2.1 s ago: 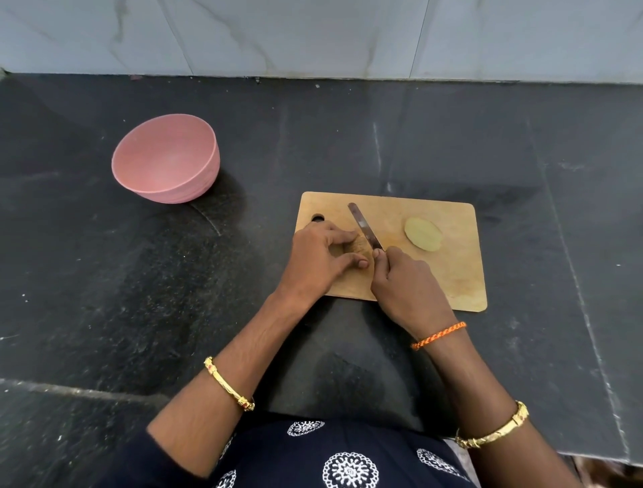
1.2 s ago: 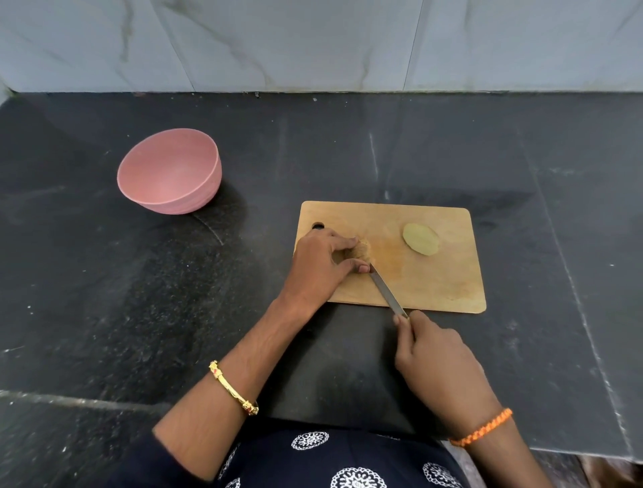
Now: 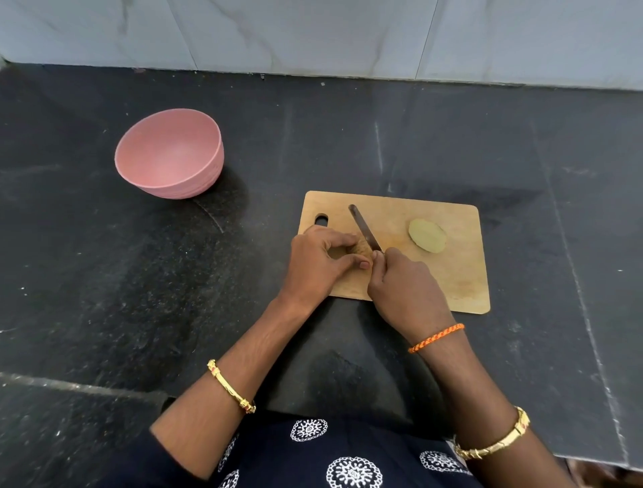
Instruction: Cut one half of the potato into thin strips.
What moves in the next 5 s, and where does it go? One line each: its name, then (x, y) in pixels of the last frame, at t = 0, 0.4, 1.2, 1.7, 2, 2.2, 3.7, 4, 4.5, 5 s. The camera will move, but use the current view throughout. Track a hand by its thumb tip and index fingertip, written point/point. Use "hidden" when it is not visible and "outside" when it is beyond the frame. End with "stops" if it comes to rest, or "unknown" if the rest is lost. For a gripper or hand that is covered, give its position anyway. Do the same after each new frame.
knife with green handle: (371, 239) (370, 240) (372, 240) (388, 282) (396, 267) (385, 246) (366, 247) (366, 253) (376, 265) (407, 270)
potato half: (358, 250) (358, 248) (361, 247) (363, 242) (364, 243) (362, 244) (362, 243) (364, 243) (370, 249) (371, 250)
left hand: (370, 256)/(358, 231) (366, 254)/(357, 232) (365, 251)/(359, 230) (366, 242)/(360, 225) (368, 246)/(359, 224) (368, 250)/(360, 228) (360, 248)/(360, 241) (359, 251)/(360, 245) (371, 260)/(368, 252) (372, 262)/(365, 245)
right hand: (371, 248)/(377, 269) (374, 249)/(380, 266) (373, 254)/(376, 273) (386, 291)/(393, 312) (398, 283)/(404, 309) (386, 259)/(391, 281) (366, 261)/(375, 276) (367, 266)/(377, 282) (378, 280)/(387, 294) (410, 291)/(421, 322)

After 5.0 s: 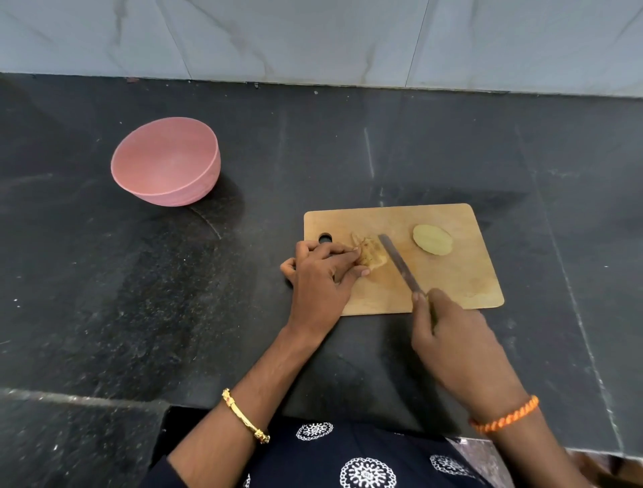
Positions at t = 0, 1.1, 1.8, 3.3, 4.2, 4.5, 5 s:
knife with green handle: (405, 272) (374, 259) (369, 261) (374, 274) stops
left hand: (370, 265)/(362, 248) (370, 267)/(360, 249) (368, 261)/(360, 252) (375, 270)/(363, 258) (381, 279)/(366, 259) (378, 277)/(366, 260) (379, 274)/(368, 260)
right hand: (408, 292)/(420, 321) (375, 275)/(384, 293) (373, 273)/(384, 287) (378, 294)/(389, 307) (381, 294)/(385, 314) (379, 292)/(384, 312) (382, 292)/(387, 306)

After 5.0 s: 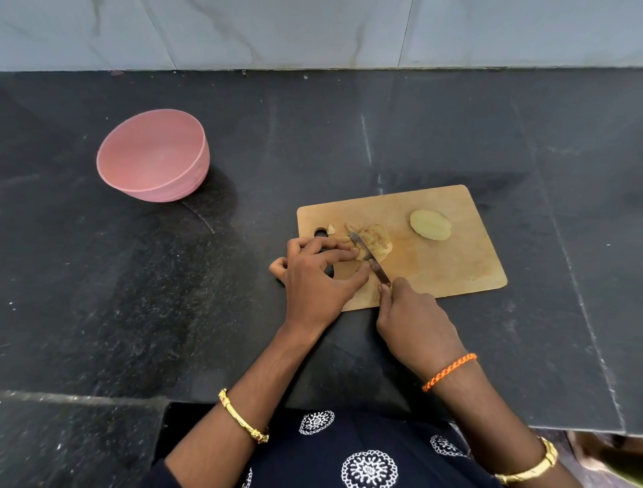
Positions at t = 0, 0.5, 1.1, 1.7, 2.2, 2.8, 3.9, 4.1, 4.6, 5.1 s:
knife with green handle: (375, 265) (375, 266) (389, 284) (404, 241) (415, 241) (420, 277) (413, 280) (426, 266) (407, 258) (416, 234)
left hand: (375, 261)/(363, 248) (373, 258)/(361, 249) (369, 253)/(359, 249) (369, 254)/(344, 233) (367, 250)/(359, 221) (384, 260)/(381, 250) (385, 253)/(376, 253) (385, 255)/(377, 254) (387, 259)/(353, 217) (388, 269)/(361, 197)
right hand: (378, 280)/(385, 294) (378, 283)/(387, 299) (394, 297)/(405, 315) (408, 253)/(413, 281) (416, 256)/(416, 280) (426, 295)/(438, 327) (421, 292)/(430, 316) (434, 283)/(445, 314) (413, 269)/(419, 292) (421, 247)/(422, 266)

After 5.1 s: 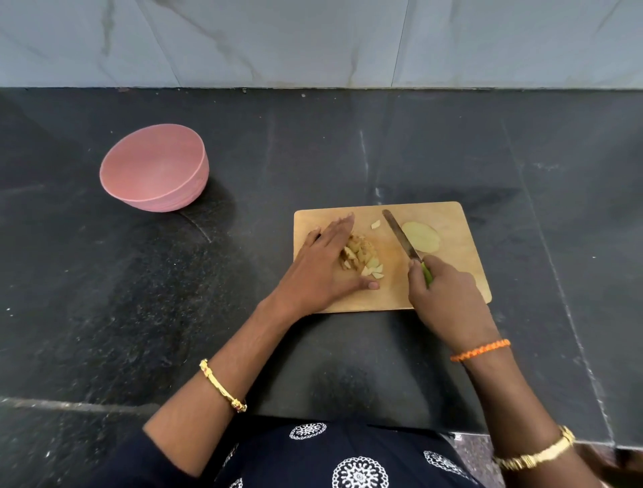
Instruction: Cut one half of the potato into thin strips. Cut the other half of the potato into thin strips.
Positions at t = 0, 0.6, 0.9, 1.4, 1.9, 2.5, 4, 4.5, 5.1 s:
knife with green handle: (406, 244) (407, 251) (478, 216) (459, 221) (443, 216) (459, 244) (414, 247) (414, 265) (431, 257)
wooden cutting board: (387, 256) (387, 255) (383, 256) (361, 257) (351, 256) stops
potato half: (360, 257) (368, 261) (368, 250) (341, 256) (323, 250) stops
potato half: (421, 237) (421, 237) (421, 237) (421, 237) (398, 226) (400, 244) (408, 245) (408, 252) (404, 262)
left hand: (379, 279)/(353, 209) (362, 216)/(357, 196) (408, 250)/(372, 197) (377, 274)/(354, 219) (403, 235)/(413, 222) (418, 261)/(408, 215) (396, 258)/(397, 233) (393, 257)/(396, 235) (397, 261)/(397, 235)
right hand: (411, 258)/(413, 276) (414, 264)/(419, 287) (475, 236)/(483, 263) (452, 247)/(461, 260) (433, 242)/(440, 257) (459, 255)/(444, 275) (420, 259)/(423, 284) (416, 278)/(422, 294) (431, 274)/(436, 301)

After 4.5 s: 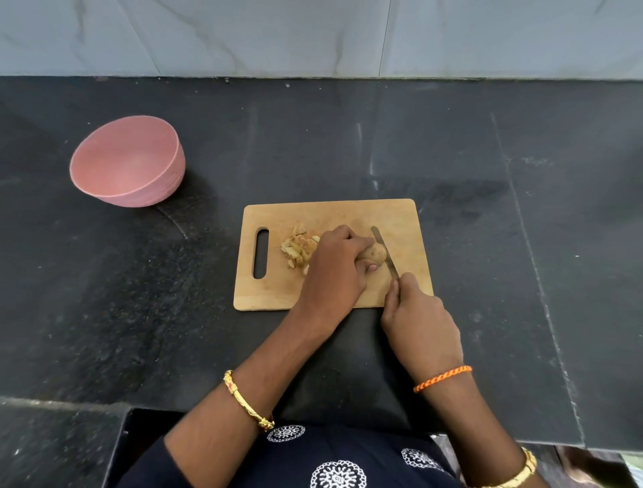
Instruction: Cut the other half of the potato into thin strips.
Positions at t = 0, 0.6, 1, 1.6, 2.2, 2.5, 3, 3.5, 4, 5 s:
knife with green handle: (391, 264) (406, 256) (387, 247) (396, 249) (387, 255) (395, 280) (387, 247) (391, 277) (396, 255) (402, 296)
potato half: (371, 255) (364, 268) (359, 268) (362, 272) (367, 272) (365, 272) (360, 271) (361, 271) (360, 274) (358, 282)
left hand: (371, 255)/(374, 233) (374, 259)/(375, 232) (371, 257)/(373, 233) (373, 259)/(372, 233) (371, 258)/(372, 234) (373, 259)/(371, 233) (372, 258)/(370, 233) (374, 258)/(371, 234) (374, 262)/(369, 236) (376, 267)/(371, 244)
right hand: (392, 277)/(398, 294) (406, 274)/(410, 302) (390, 259)/(392, 280) (400, 267)/(405, 293) (392, 268)/(396, 290) (402, 295)/(408, 316) (392, 260)/(393, 282) (393, 288)/(399, 309) (401, 270)/(407, 299) (404, 315)/(409, 343)

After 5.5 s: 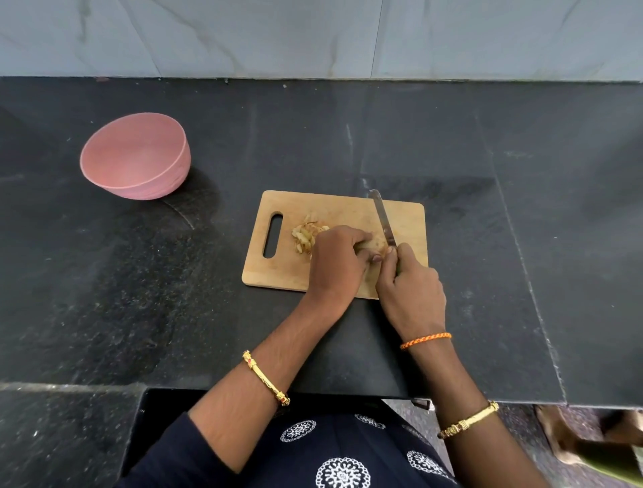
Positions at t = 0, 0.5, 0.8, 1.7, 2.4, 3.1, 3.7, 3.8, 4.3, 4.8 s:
knife with green handle: (387, 228) (389, 221) (381, 229) (390, 219) (381, 232) (389, 232) (381, 243) (386, 260) (384, 234) (379, 237)
right hand: (387, 247)/(392, 266) (393, 243)/(399, 259) (389, 246)/(397, 266) (397, 234)/(405, 260) (386, 246)/(393, 267) (393, 252)/(403, 272) (385, 256)/(392, 274) (390, 270)/(398, 288) (390, 249)/(398, 271) (385, 250)/(390, 266)

